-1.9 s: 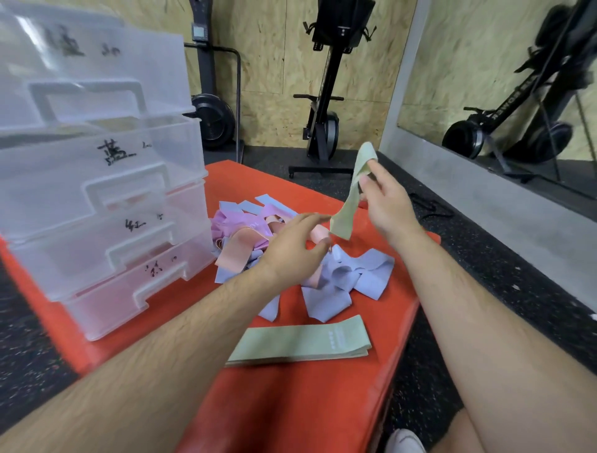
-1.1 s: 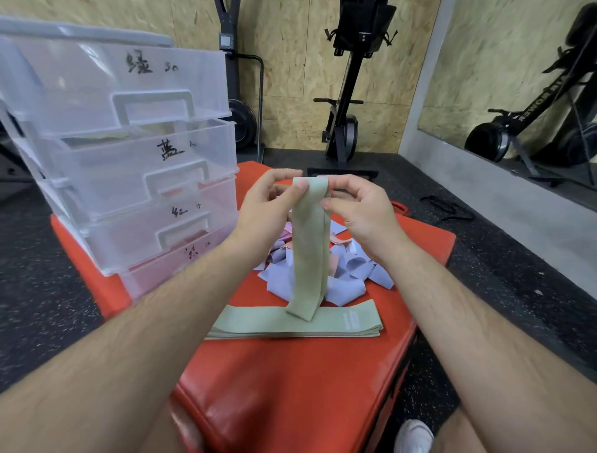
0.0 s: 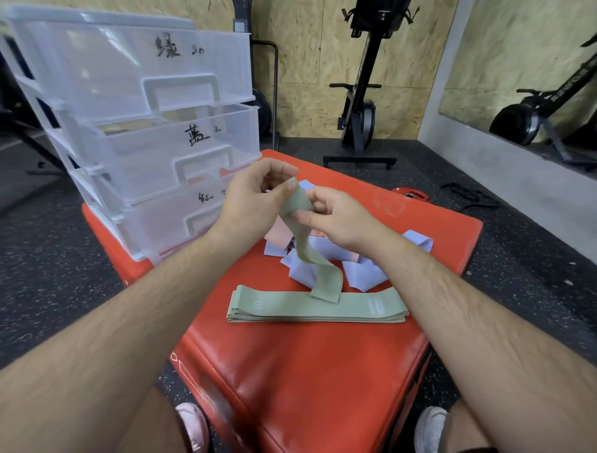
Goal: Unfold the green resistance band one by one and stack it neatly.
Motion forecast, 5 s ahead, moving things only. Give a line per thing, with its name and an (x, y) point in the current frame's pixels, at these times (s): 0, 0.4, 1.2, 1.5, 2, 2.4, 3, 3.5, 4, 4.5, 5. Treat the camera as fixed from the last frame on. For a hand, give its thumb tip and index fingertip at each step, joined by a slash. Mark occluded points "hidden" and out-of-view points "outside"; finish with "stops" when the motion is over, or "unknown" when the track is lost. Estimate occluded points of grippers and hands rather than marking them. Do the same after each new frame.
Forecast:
green resistance band: (303, 241) (317, 225) (320, 301) (334, 303) (343, 305) hidden hidden hidden hidden hidden hidden
stack of green resistance bands: (315, 307) (315, 307) (315, 307) (332, 310) (334, 309) (347, 307) (367, 306) (335, 309) (310, 307) (310, 303) (297, 288)
left hand: (291, 184)/(294, 174) (257, 186)/(266, 178) (245, 286)/(252, 287) (296, 330)/(297, 298) (310, 331)/(309, 301) (329, 335)/(338, 309) (345, 331)/(354, 311) (300, 322)/(305, 304) (281, 307)/(287, 259) (294, 298)/(286, 293) (300, 291)/(294, 262)
right hand: (296, 215)/(297, 213) (345, 244)/(352, 242) (397, 296)/(385, 297) (381, 332)/(376, 303) (387, 292)/(388, 280) (390, 305)/(386, 303) (421, 291)/(416, 289) (365, 273)/(366, 270) (291, 287)/(296, 283) (326, 266)/(329, 270) (313, 290)/(318, 270)

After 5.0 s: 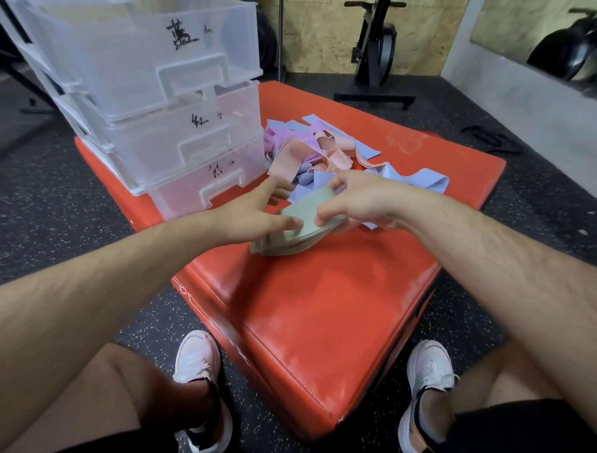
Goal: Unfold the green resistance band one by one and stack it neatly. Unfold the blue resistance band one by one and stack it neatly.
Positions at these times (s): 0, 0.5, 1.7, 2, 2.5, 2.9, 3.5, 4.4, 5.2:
stack of green resistance bands: (300, 222) (266, 192) (247, 203) (238, 203) (223, 204) (211, 205) stops
blue resistance band: (375, 209) (375, 209) (375, 209) (375, 209) (375, 209) (383, 196) (387, 121) (367, 132) (345, 213)
left hand: (303, 224)/(298, 196) (261, 183)/(264, 177) (238, 204)/(235, 188) (302, 185)/(301, 170) (351, 194)/(355, 175) (362, 184)/(364, 172) (375, 123)/(367, 82) (362, 92)/(356, 100) (276, 199)/(267, 204)
right hand: (317, 223)/(324, 205) (289, 166)/(297, 150) (253, 189)/(243, 176) (325, 175)/(314, 168) (396, 201)/(383, 186) (381, 192)/(383, 193) (392, 86)/(382, 89) (362, 115)/(358, 118) (390, 218)/(391, 207)

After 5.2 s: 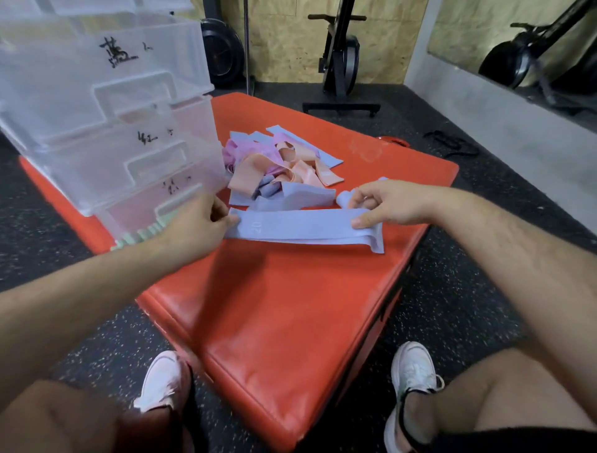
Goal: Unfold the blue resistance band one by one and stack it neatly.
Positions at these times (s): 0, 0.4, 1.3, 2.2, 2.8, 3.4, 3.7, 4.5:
blue resistance band: (303, 226) (302, 258) (306, 254) (299, 252) (299, 252) (299, 252) (299, 252) hidden
blue resistance band: (298, 196) (298, 196) (298, 196) (288, 187) (251, 184) (239, 168) (277, 183) (301, 260)
left hand: (235, 215)/(225, 220) (225, 248)/(226, 244) (233, 241)/(234, 240) (309, 159)/(296, 161) (251, 160)/(249, 165) (184, 136)/(185, 139) (192, 158)/(192, 164) (219, 245)/(226, 244)
right hand: (348, 228)/(349, 217) (360, 259)/(358, 241) (363, 234)/(356, 237) (306, 163)/(301, 158) (271, 180)/(251, 161) (285, 193)/(292, 190) (343, 196)/(345, 195) (374, 249)/(373, 244)

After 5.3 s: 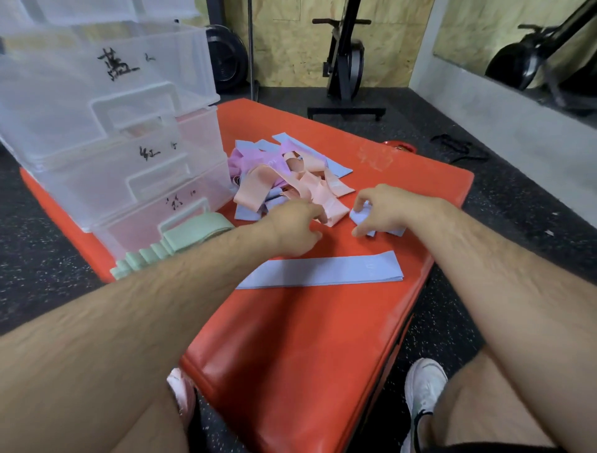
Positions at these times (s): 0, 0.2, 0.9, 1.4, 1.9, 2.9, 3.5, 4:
blue resistance band: (366, 219) (374, 215) (336, 197) (319, 196) (331, 209) (298, 201) (320, 260) (323, 272)
left hand: (319, 230)/(324, 220) (340, 233)/(344, 221) (345, 171)/(325, 146) (290, 166)/(309, 155) (297, 147)/(303, 136) (248, 146)/(247, 154) (234, 233)/(227, 248) (235, 267)/(239, 254)
right hand: (357, 235)/(357, 214) (379, 215)/(366, 207) (346, 141)/(348, 123) (324, 165)/(329, 137) (340, 152)/(331, 140) (318, 230)/(317, 218) (385, 248)/(383, 245) (362, 258)/(372, 249)

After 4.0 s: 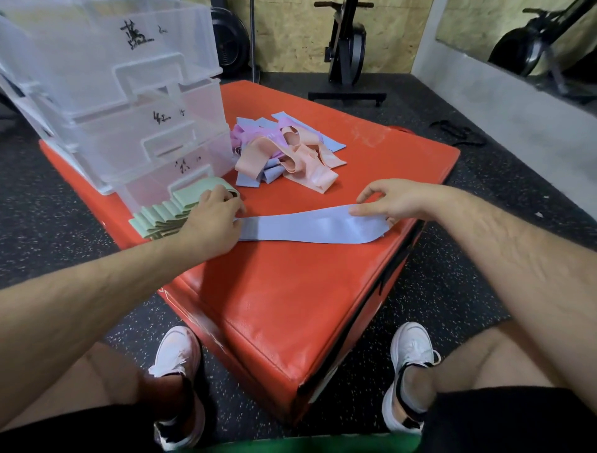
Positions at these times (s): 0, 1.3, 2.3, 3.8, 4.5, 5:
blue resistance band: (254, 177) (254, 177) (291, 127) (308, 147) (295, 157) (277, 139)
left hand: (236, 223)/(240, 214) (276, 204)/(275, 190) (283, 115)/(296, 105) (299, 111)/(301, 109) (275, 125)/(283, 105) (227, 100)/(228, 94)
right hand: (346, 212)/(357, 209) (316, 202)/(313, 193) (297, 141)/(306, 108) (303, 117)/(301, 121) (288, 143)/(283, 118) (310, 170)/(313, 166)

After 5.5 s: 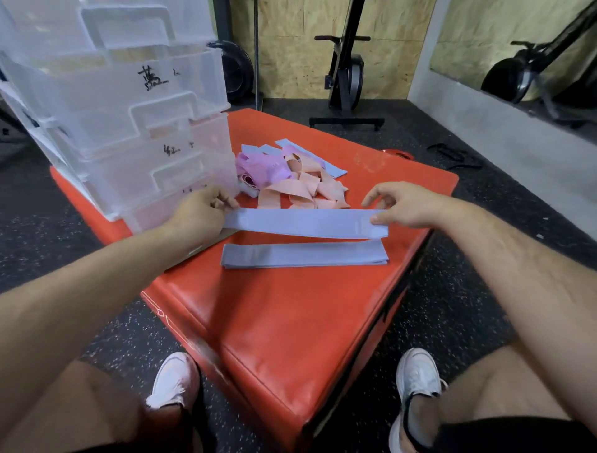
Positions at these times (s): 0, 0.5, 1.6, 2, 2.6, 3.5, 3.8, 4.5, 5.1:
blue resistance band: (306, 222) (310, 254) (301, 252) (301, 252) (301, 252) (301, 252) (301, 252) (301, 252) hidden
blue resistance band: hidden hidden hidden (272, 177) (292, 128) (293, 179) (287, 157) (306, 224) (313, 253)
left hand: (216, 207)/(234, 208) (231, 248)/(238, 249) (260, 197)/(257, 189) (263, 180)/(270, 172) (272, 144)/(281, 121) (286, 142)/(286, 145) (267, 123)/(269, 130) (228, 208)/(227, 203) (250, 247)/(250, 241)
right hand: (372, 222)/(365, 209) (370, 249)/(361, 249) (283, 192)/(273, 197) (292, 185)/(284, 178) (318, 118)/(311, 120) (289, 162)/(287, 162) (291, 169)/(302, 174) (367, 217)/(365, 216) (358, 247)/(357, 234)

